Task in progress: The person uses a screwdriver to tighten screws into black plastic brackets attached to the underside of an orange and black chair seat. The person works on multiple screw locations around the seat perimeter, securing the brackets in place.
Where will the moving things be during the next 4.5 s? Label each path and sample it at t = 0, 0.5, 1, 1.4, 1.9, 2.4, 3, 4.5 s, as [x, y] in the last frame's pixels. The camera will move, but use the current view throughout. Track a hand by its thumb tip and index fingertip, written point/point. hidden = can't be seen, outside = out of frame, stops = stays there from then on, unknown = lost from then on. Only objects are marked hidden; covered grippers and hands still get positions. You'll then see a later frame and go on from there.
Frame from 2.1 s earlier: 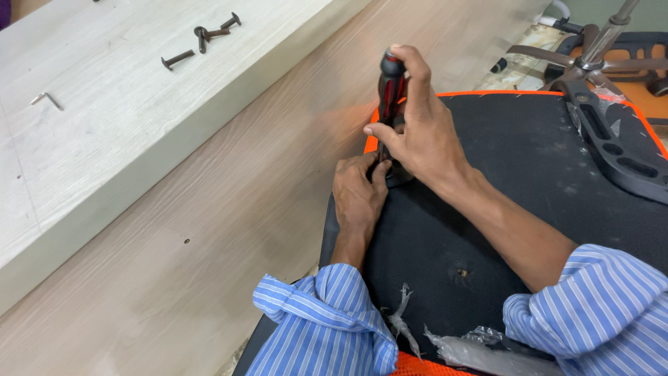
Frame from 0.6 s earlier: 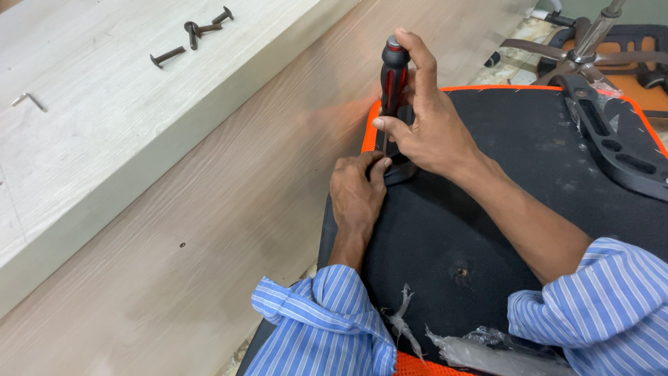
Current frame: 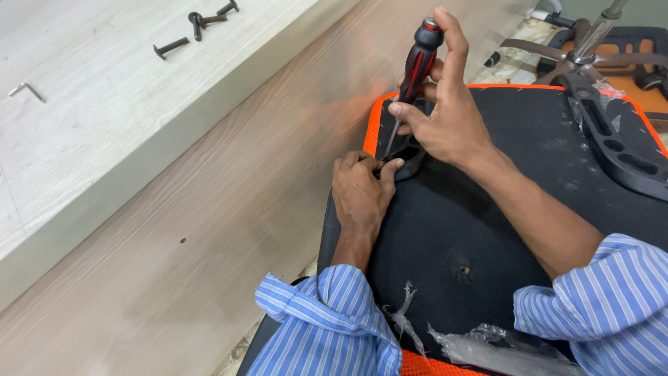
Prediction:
red and black screwdriver: [412, 80] [415, 86] [390, 97] [397, 95] [396, 93] [395, 95] [403, 94] [411, 94]
left hand: [401, 165]/[380, 170] [401, 163]/[380, 168] [394, 160]/[376, 165] [390, 161]/[378, 161] [384, 164]/[377, 163] [387, 159]/[376, 162] [389, 163]/[382, 162] [385, 168]/[376, 164]
right hand: [394, 108]/[443, 18] [392, 117]/[442, 26] [380, 131]/[400, 42] [382, 122]/[415, 37] [379, 120]/[415, 26] [381, 121]/[413, 33] [391, 117]/[424, 31] [395, 114]/[431, 32]

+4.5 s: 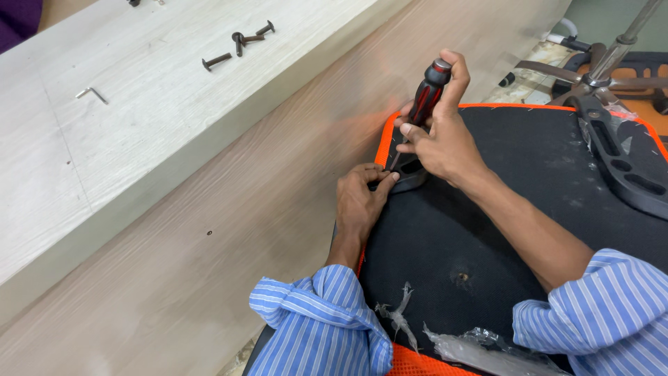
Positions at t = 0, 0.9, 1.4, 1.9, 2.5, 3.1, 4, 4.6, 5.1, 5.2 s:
red and black screwdriver: [421, 108] [422, 106] [430, 108] [416, 113] [401, 117] [413, 114] [403, 117] [405, 115] stops
left hand: [395, 176]/[386, 173] [391, 169]/[382, 172] [383, 179]/[388, 174] [376, 181]/[386, 169] [378, 183]/[389, 165] [377, 185]/[384, 150] [382, 183]/[391, 161] [401, 172]/[394, 167] [406, 173]/[398, 167] [406, 172]/[398, 168]
right hand: [406, 126]/[441, 52] [399, 128]/[443, 57] [402, 128]/[453, 56] [392, 135]/[433, 61] [384, 137]/[412, 68] [396, 128]/[431, 67] [386, 138]/[410, 71] [386, 125]/[409, 64] stops

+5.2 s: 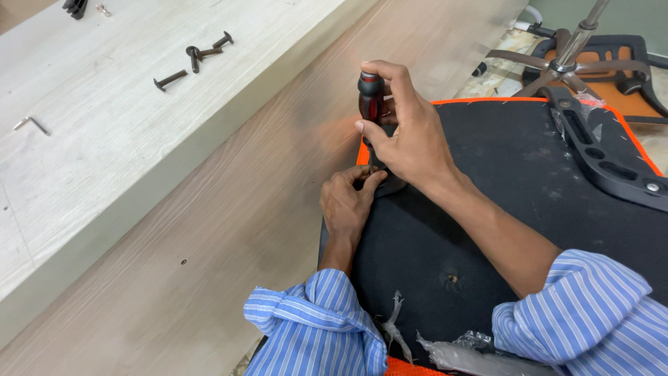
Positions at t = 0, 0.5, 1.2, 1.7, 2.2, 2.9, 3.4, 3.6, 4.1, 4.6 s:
right hand: [358, 125]/[371, 64] [354, 119]/[365, 67] [363, 123]/[376, 61] [364, 131]/[382, 73] [353, 137]/[377, 73] [354, 134]/[377, 71] [351, 137]/[376, 77] [364, 133]/[376, 74] [358, 130]/[373, 71] [365, 125]/[381, 68]

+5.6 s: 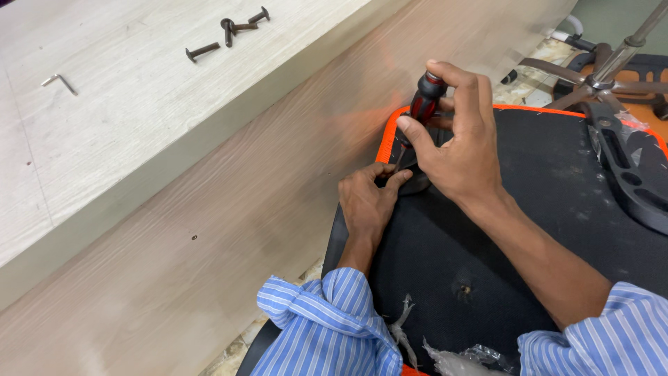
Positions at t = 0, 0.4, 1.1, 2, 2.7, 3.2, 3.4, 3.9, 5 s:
right hand: [402, 126]/[435, 70] [400, 129]/[433, 72] [412, 118]/[443, 67] [406, 120]/[438, 69] [389, 130]/[431, 75] [394, 129]/[433, 73] [403, 121]/[432, 69] [418, 111]/[453, 66] [397, 123]/[437, 74]

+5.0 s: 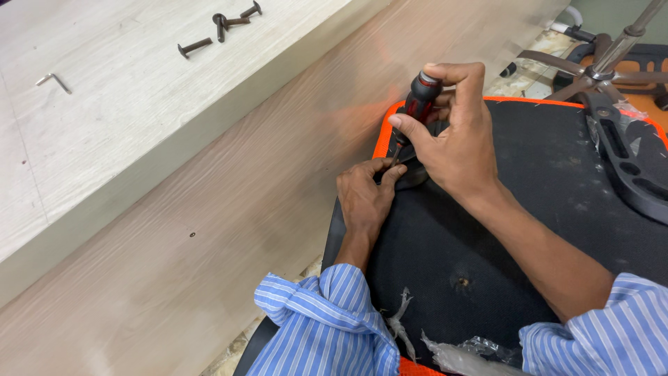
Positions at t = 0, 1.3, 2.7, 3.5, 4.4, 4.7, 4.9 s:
right hand: [393, 117]/[431, 66] [397, 120]/[439, 72] [393, 121]/[415, 71] [391, 124]/[420, 68] [399, 117]/[427, 66] [404, 115]/[436, 66] [396, 116]/[432, 68]

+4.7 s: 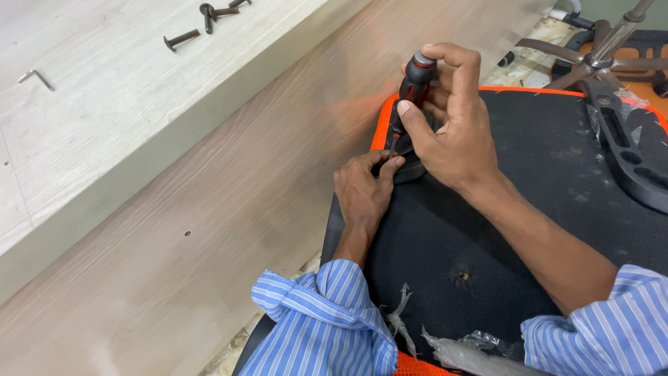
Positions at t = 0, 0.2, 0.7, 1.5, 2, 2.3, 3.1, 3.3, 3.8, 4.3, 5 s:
red and black screwdriver: [409, 98] [408, 101] [409, 103] [403, 98] [398, 103] [396, 105] [398, 106] [398, 98] [398, 103] [397, 109] [400, 100]
right hand: [398, 105]/[431, 54] [390, 107]/[426, 56] [402, 101]/[424, 64] [396, 101]/[410, 50] [385, 108]/[400, 60] [388, 113]/[402, 69] [380, 114]/[406, 60] [399, 104]/[406, 50] [384, 108]/[404, 58] [371, 123]/[405, 72] [389, 104]/[404, 53]

